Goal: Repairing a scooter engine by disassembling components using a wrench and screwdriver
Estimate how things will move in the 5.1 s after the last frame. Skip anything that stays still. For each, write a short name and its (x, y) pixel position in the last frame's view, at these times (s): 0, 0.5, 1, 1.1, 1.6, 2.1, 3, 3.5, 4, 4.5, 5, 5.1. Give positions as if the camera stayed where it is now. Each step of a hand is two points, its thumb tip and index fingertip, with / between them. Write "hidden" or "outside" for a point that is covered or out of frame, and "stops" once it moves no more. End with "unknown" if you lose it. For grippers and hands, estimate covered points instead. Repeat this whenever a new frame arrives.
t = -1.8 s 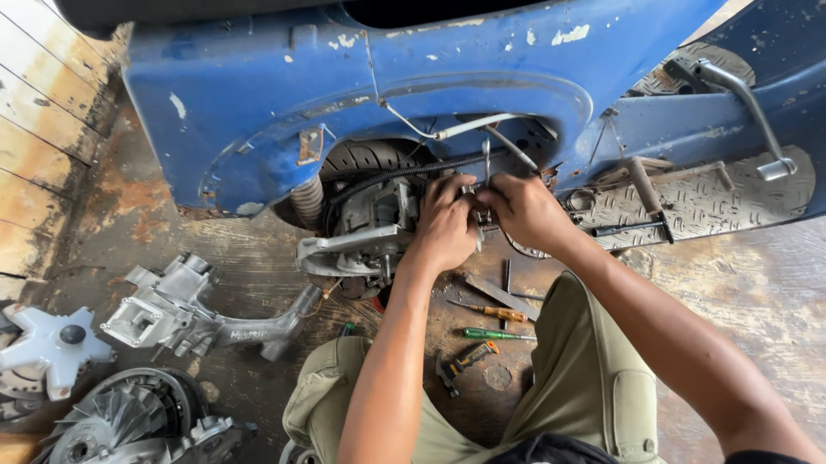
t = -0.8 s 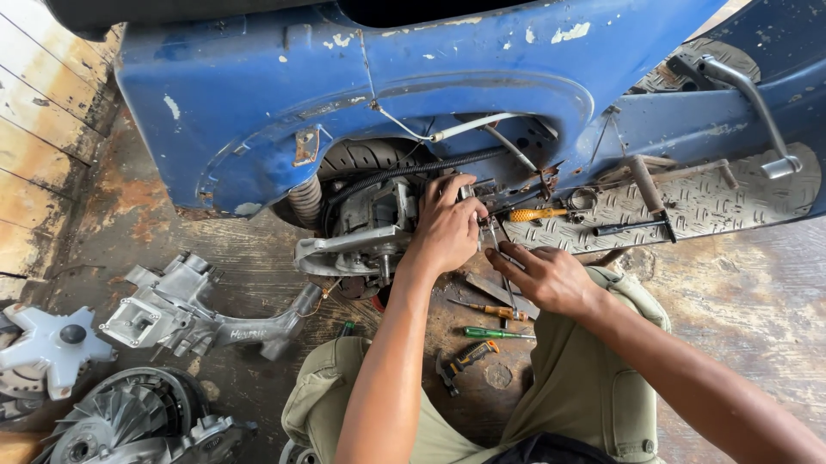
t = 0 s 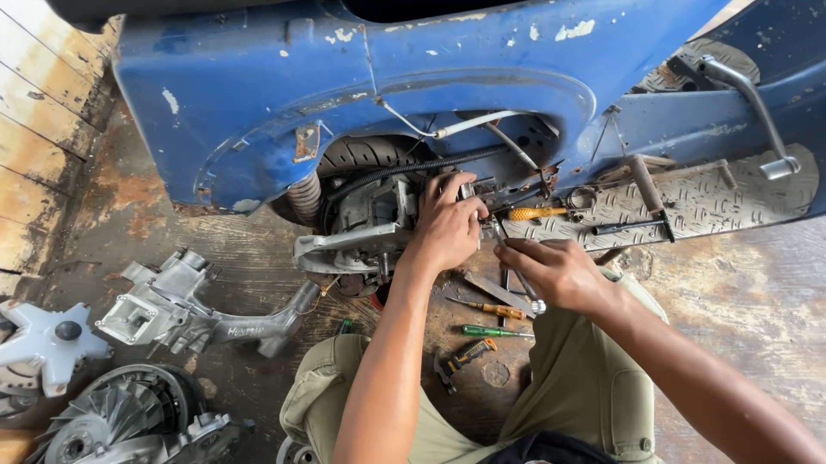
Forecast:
silver combination wrench: (519, 271) (502, 262) (505, 206) (495, 180) (515, 267) (503, 273) (478, 196) (469, 185) (519, 272) (514, 280) (521, 280) (511, 277)
left hand: (469, 220)/(481, 220) (469, 221)/(481, 222) (471, 224)/(478, 207) (467, 226)/(473, 208) (471, 225)/(479, 221) (472, 225)/(481, 221) (461, 203)/(476, 189) (475, 177)/(486, 163) (463, 205)/(477, 193) (490, 227)/(480, 224) (470, 205)/(479, 198) (463, 203)/(471, 192)
right hand: (513, 261)/(498, 253) (510, 270)/(494, 261) (492, 222)/(498, 227) (482, 206)/(495, 214) (511, 256)/(492, 247) (513, 275)/(490, 263) (481, 217)/(490, 220) (480, 203)/(477, 202) (496, 256)/(490, 243) (495, 273)/(489, 253) (507, 275)/(496, 256) (518, 281)/(495, 245)

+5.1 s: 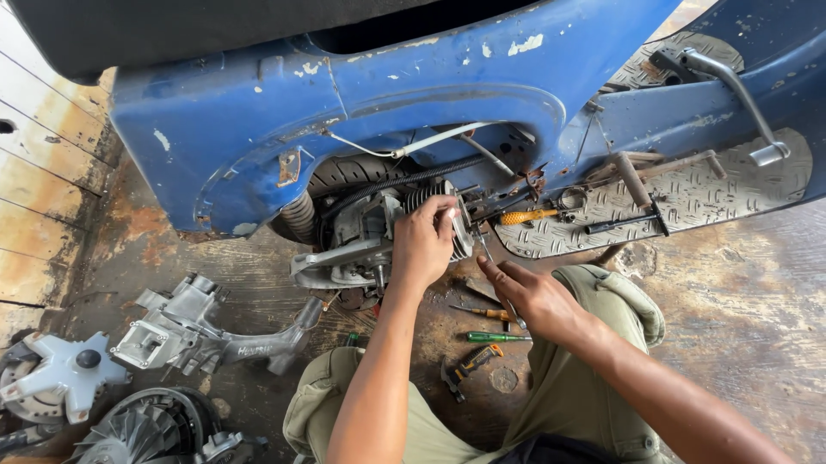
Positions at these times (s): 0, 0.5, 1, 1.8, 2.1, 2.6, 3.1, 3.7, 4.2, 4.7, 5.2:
silver combination wrench: (499, 281) (495, 270) (483, 184) (506, 279) (496, 272) (498, 230) (507, 259) (497, 277) (490, 276) (462, 189) (486, 212)
left hand: (447, 213)/(455, 201) (451, 214)/(461, 202) (443, 210)/(456, 200) (449, 213)/(460, 202) (448, 214)/(459, 202) (442, 211)/(456, 197) (448, 214)/(463, 198) (459, 229)/(472, 216) (460, 231)/(474, 217) (439, 215)/(451, 200) (458, 232)/(473, 218)
right hand: (506, 285)/(482, 251) (498, 278)/(477, 248) (466, 210)/(487, 217) (500, 275)/(492, 263) (499, 276)/(490, 267) (479, 246)/(486, 236) (485, 258)/(482, 250) (501, 280)/(493, 278) (490, 271)/(488, 272) (456, 213)/(477, 217) (478, 221)/(479, 233)

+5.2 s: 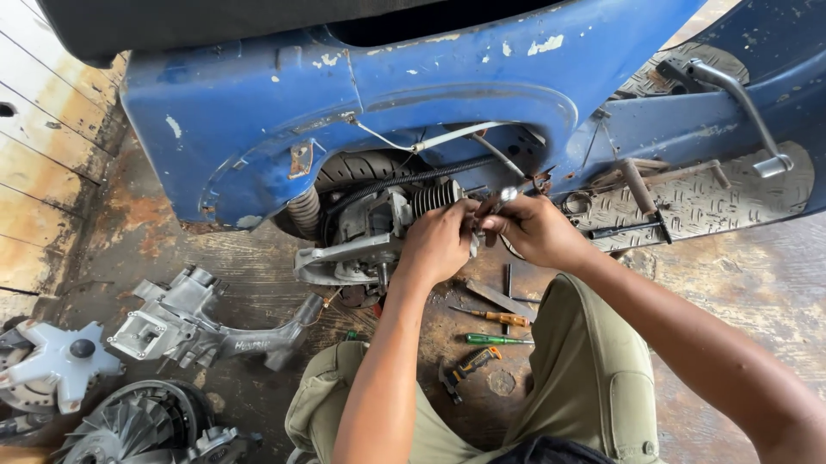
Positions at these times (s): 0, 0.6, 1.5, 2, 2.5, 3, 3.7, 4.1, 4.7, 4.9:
silver combination wrench: (493, 210) (503, 280) (493, 277) (465, 196) (460, 198) (492, 242) (541, 256) (530, 269) (564, 275) (531, 290)
left hand: (463, 230)/(478, 216) (464, 226)/(479, 215) (463, 226)/(479, 212) (467, 223)/(470, 184) (470, 195)/(471, 181) (497, 231)/(501, 227) (456, 206)/(464, 197) (460, 208)/(468, 204) (452, 225)/(486, 254) (461, 208)/(467, 212)
right hand: (485, 220)/(485, 231) (510, 287)/(497, 281) (502, 269)/(476, 261) (461, 213)/(475, 213) (475, 223)/(479, 219) (488, 273)/(493, 263) (510, 252)/(503, 245) (503, 253)/(497, 244) (556, 262)/(538, 248) (511, 280)/(512, 266)

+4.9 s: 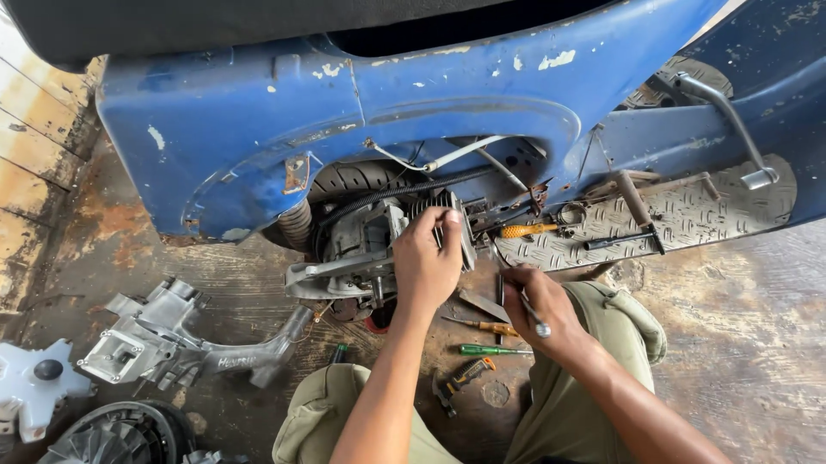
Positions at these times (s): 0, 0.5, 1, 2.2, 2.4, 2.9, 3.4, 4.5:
silver combination wrench: (524, 299) (501, 286) (510, 237) (497, 185) (516, 255) (493, 270) (501, 225) (499, 207)
left hand: (455, 216)/(461, 219) (460, 223)/(465, 211) (441, 212)/(447, 203) (434, 203)/(441, 192) (432, 203)/(441, 191) (432, 204)/(440, 192) (429, 202)/(437, 188) (423, 208)/(435, 183)
right hand: (504, 288)/(505, 274) (489, 284)/(492, 271) (483, 242)/(482, 232) (474, 204)/(486, 211) (486, 256)/(481, 241) (481, 262)/(477, 255) (475, 232)/(478, 229) (473, 225)/(471, 224)

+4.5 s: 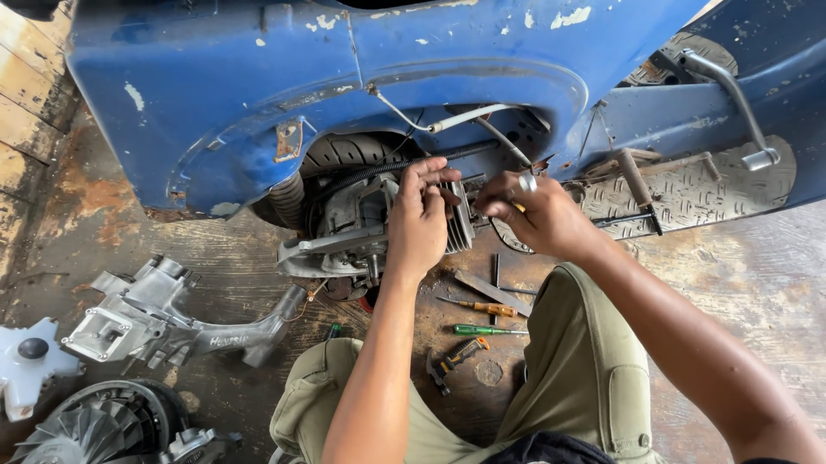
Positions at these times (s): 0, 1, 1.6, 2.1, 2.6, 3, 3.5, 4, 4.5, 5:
silver combination wrench: (514, 191) (480, 188) (535, 182) (500, 275) (496, 225) (488, 163) (527, 242) (500, 271) (484, 184) (524, 182)
left hand: (432, 190)/(446, 164) (435, 183)/(440, 162) (433, 169)/(444, 165) (439, 170)/(443, 167) (440, 167)/(445, 166) (431, 166)/(451, 177) (426, 171)/(450, 172) (435, 177)/(452, 169) (432, 178)/(448, 169) (485, 194)/(492, 188)
right hand: (486, 209)/(483, 208) (466, 208)/(490, 212) (506, 192)/(505, 209) (487, 278)/(481, 268) (479, 237)/(477, 228) (470, 183)/(487, 199) (497, 240)/(490, 230) (494, 278)/(484, 269) (472, 201)/(485, 209) (526, 200)/(508, 202)

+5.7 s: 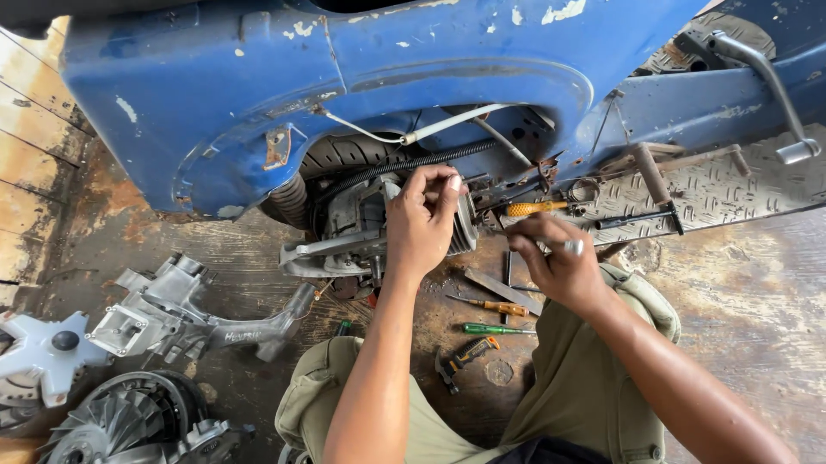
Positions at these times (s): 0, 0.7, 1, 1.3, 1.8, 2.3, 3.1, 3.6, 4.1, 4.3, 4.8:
silver combination wrench: (549, 244) (503, 263) (501, 190) (508, 178) (518, 224) (499, 225) (501, 218) (506, 210) (503, 213) (499, 211) (493, 218)
left hand: (456, 182)/(457, 178) (456, 177)/(455, 177) (454, 176)/(453, 177) (455, 176)/(455, 174) (495, 221)/(489, 196) (437, 174)/(440, 171) (438, 175)/(442, 172) (437, 173)/(443, 171) (438, 174)/(442, 174) (438, 176)/(443, 175) (484, 196)/(485, 195)
right hand: (511, 240)/(508, 231) (499, 262)/(489, 256) (478, 213)/(493, 231) (484, 202)/(492, 201) (491, 234)/(487, 227) (499, 232)/(491, 218) (487, 225)/(493, 226) (493, 207)/(500, 242) (488, 213)/(492, 238) (487, 218)/(492, 235) (483, 230)/(489, 227)

